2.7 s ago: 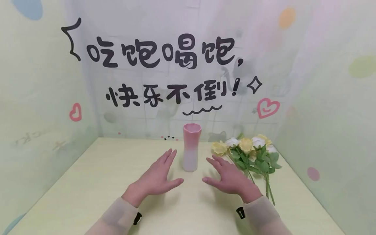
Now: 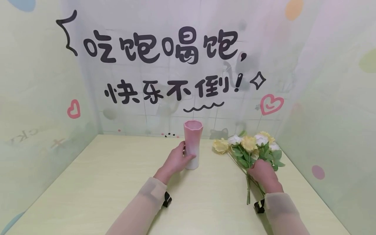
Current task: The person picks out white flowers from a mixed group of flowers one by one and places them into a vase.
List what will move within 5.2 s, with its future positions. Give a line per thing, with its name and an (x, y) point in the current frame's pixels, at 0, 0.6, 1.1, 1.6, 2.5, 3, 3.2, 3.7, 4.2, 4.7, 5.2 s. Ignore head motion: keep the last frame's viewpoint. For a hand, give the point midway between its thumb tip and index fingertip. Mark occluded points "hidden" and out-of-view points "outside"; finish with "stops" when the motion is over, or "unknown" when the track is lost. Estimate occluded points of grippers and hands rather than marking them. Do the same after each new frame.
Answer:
yellow flower with bare stem: (250, 151) (251, 151) (252, 143) (237, 140) (213, 158) stops
white rose with leafy stem: (243, 157) (243, 157) (243, 157) (243, 157) (243, 157) (243, 157) (244, 157) (243, 153) (238, 144) (232, 136) (232, 130)
right hand: (247, 173) (245, 174) (246, 167) (236, 165) (229, 171) (250, 173) (250, 174) (246, 170) (240, 161) (233, 156) (228, 152)

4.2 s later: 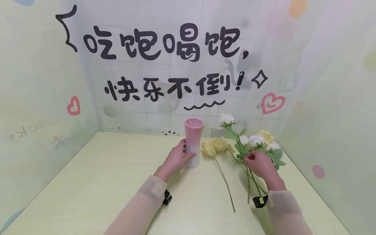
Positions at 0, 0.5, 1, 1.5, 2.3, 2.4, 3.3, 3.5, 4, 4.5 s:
white rose with leafy stem: (239, 143) (233, 135) (233, 129) (235, 112) (250, 78) (244, 81) (202, 103) (204, 103) (200, 117) (200, 117)
right hand: (240, 160) (233, 155) (229, 151) (223, 132) (216, 100) (212, 102) (193, 124) (193, 125) (192, 125) (198, 131)

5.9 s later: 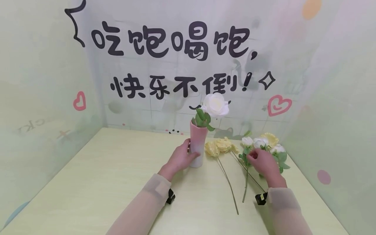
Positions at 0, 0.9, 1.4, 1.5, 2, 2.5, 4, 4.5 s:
small white rose with leafy stem: (246, 157) (247, 157) (247, 156) (247, 154) (246, 147) (243, 139) (240, 119) (243, 89)
right hand: (243, 157) (244, 169) (243, 168) (243, 166) (240, 159) (237, 151) (232, 136) (231, 109)

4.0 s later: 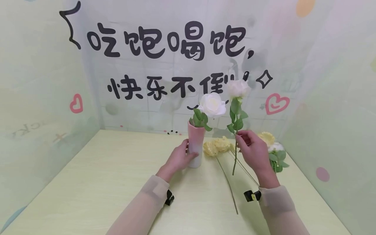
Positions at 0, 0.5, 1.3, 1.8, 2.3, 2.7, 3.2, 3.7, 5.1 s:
small white rose with leafy stem: (237, 118) (240, 88) (238, 79) (215, 93) (192, 109) stops
white rose with leafy stem: (261, 152) (261, 152) (261, 152) (261, 152) (261, 152) (261, 152) (261, 152) (273, 160) (263, 148)
right hand: (230, 135) (228, 108) (219, 99) (206, 117) (212, 131) (230, 144) (254, 152) (269, 166) (258, 160)

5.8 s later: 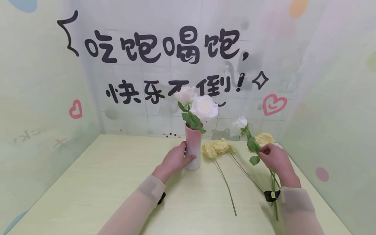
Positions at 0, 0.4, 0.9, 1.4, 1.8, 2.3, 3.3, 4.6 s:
white rose with leafy stem: (253, 143) (250, 138) (246, 130) (242, 99) (241, 82) (226, 88) (196, 112) (196, 112)
right hand: (255, 153) (251, 149) (241, 143) (231, 112) (222, 95) (209, 106) (214, 137) (260, 157)

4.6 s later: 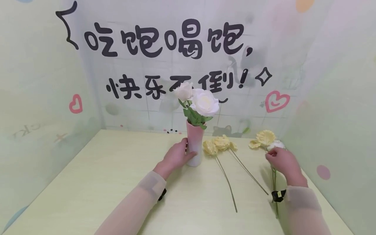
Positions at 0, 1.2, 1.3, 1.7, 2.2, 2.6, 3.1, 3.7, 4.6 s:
white rose with leafy stem: (276, 159) (276, 155) (276, 155) (281, 144) (274, 128) (267, 123) (262, 122) (258, 115) (266, 62)

